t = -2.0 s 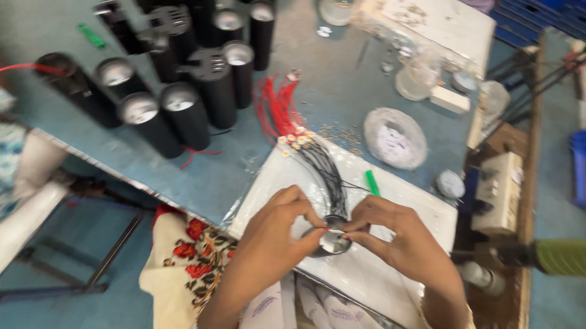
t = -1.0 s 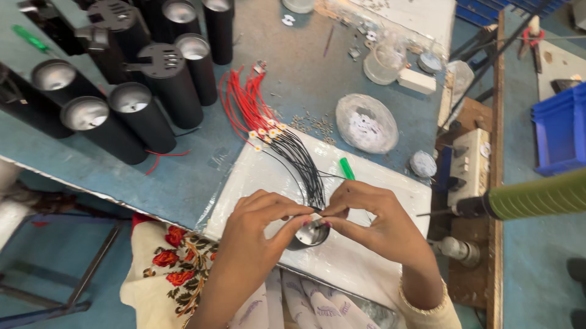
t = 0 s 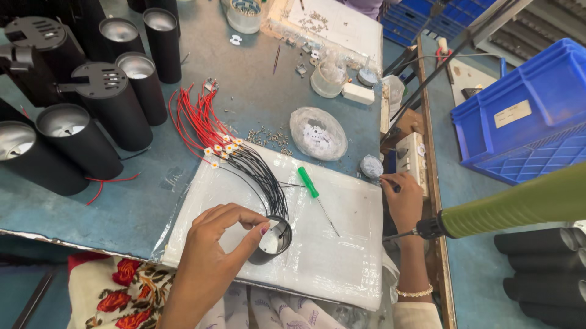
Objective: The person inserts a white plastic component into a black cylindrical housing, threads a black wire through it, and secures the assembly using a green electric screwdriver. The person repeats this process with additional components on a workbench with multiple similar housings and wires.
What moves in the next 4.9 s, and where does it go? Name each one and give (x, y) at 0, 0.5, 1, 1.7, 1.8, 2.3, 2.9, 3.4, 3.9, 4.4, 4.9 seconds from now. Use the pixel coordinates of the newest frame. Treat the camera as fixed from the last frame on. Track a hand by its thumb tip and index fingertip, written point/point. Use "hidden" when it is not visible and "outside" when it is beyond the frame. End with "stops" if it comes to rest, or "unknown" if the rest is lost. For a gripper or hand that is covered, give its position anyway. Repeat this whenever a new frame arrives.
thin paste applicator stick: (378, 176) (378, 171) (376, 170) (377, 170) (378, 171) (380, 172) (386, 169) hidden hidden hidden (293, 220)
right hand: (379, 182)/(383, 175) (383, 173)/(383, 169) (378, 171)/(379, 169) (381, 171)/(381, 170) (381, 172)/(379, 171) (386, 172)/(384, 171) (399, 174)/(398, 173) (486, 192)/(477, 196) (535, 218)/(526, 223) (425, 220)/(415, 222) (305, 226)/(306, 221)

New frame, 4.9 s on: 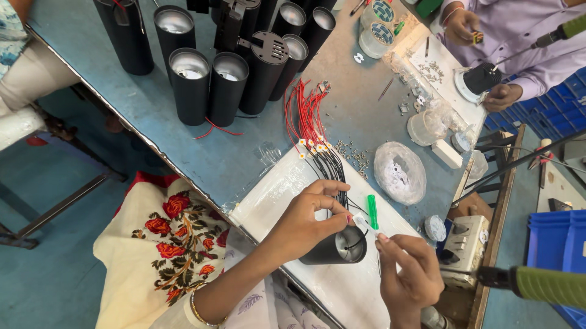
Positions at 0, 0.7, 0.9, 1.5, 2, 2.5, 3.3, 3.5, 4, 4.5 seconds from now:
thin paste applicator stick: (372, 230) (362, 231) (362, 231) (375, 229) (376, 228) (366, 234) (375, 229) (375, 229) (376, 230) (458, 214)
left hand: (345, 220)/(349, 222) (344, 218)/(350, 226) (344, 217)/(349, 226) (344, 218)/(349, 227) (344, 218)/(350, 226) (343, 218)/(349, 225) (344, 218)/(349, 226) (343, 219)/(349, 225) (344, 219)/(350, 227) (345, 230)/(345, 233)
right hand: (379, 241)/(387, 237) (366, 240)/(369, 239) (368, 240)/(373, 245) (389, 239)/(395, 235) (390, 239)/(399, 234) (378, 244)/(383, 244) (389, 239)/(397, 236) (389, 239)/(396, 233) (388, 240)/(396, 234) (469, 225)/(470, 225)

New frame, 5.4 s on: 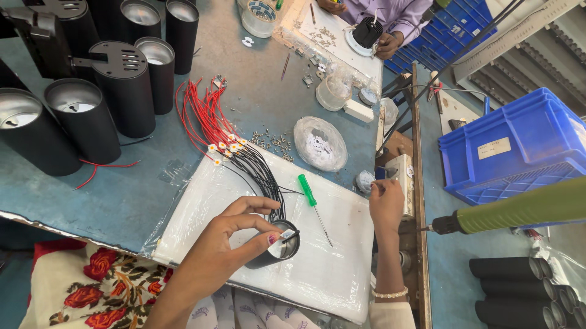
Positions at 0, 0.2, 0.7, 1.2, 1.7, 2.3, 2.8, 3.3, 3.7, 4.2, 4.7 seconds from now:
thin paste applicator stick: (372, 186) (375, 186) (384, 187) stops
left hand: (273, 240)/(281, 237) (273, 240)/(279, 236) (270, 239)/(277, 235) (277, 243)/(273, 233) (282, 254)/(275, 243) (279, 243)/(277, 223) (285, 248)/(281, 232) (269, 252)/(264, 242) (266, 246)/(261, 244) (278, 253)/(270, 240) (274, 237)/(271, 227)
right hand: (372, 184)/(374, 183) (362, 188)/(366, 173) (298, 235)/(296, 224) (296, 241)/(297, 232) (299, 240)/(297, 228) (296, 234)/(292, 222) (300, 236)/(294, 229) (304, 250)/(299, 244) (301, 248)/(300, 242) (306, 246)/(304, 237) (302, 242)/(299, 234)

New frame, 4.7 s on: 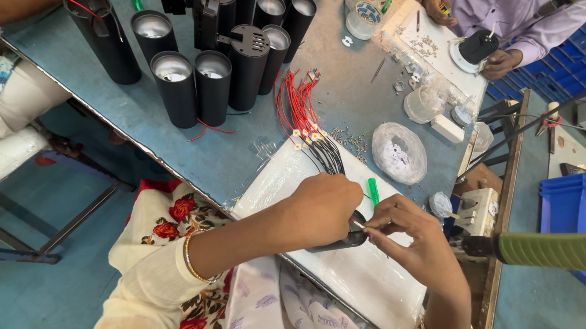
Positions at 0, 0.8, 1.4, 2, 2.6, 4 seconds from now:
black cylindrical housing: (342, 238) (377, 238) (397, 234) (397, 250) (394, 254) (372, 259)
white LED chip with red and black wires: (360, 225) (355, 255) (357, 248) hidden hidden hidden
left hand: (342, 224)/(341, 214) (345, 275)/(353, 229) (345, 248)/(346, 235) (334, 257)/(337, 251) (344, 249)/(348, 238) (329, 244)/(332, 238)
right hand: (368, 236)/(367, 228) (366, 262)/(367, 256) (363, 255)/(360, 249) (362, 260)/(362, 251) (369, 263)/(361, 253) (358, 277)/(350, 258)

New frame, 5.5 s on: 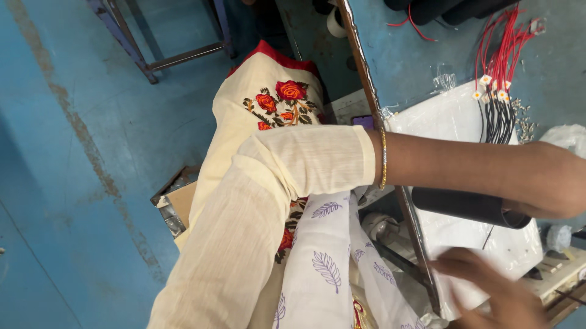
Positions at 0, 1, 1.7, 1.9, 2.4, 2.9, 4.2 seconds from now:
black cylindrical housing: (471, 207) (462, 212) (450, 219) (447, 225) (428, 197) (445, 248) hidden
left hand: (501, 202)/(519, 195) (512, 207)/(523, 198) (515, 230)/(517, 223) (507, 234)/(511, 232) (471, 247)/(482, 238) (433, 232)/(442, 234) (450, 233)/(461, 225)
right hand: (441, 280)/(426, 254) (353, 196)/(359, 180) (486, 253)/(507, 234) (480, 247)/(505, 227) (465, 270)/(496, 247) (431, 227)/(434, 200) (437, 223)/(427, 195)

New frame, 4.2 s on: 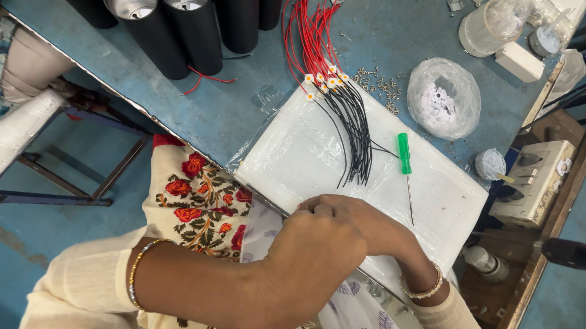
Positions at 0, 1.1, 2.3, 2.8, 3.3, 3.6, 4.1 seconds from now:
left hand: (324, 258)/(331, 242) (319, 261)/(327, 243) (325, 257)/(328, 247) (326, 269)/(335, 245) (329, 269)/(334, 254) (331, 261)/(350, 239) (302, 277)/(320, 243)
right hand: (321, 245)/(306, 217) (323, 247)/(306, 218) (318, 246)/(300, 221) (321, 240)/(301, 220) (323, 232)/(302, 219) (315, 229)/(317, 215) (324, 254)/(311, 216)

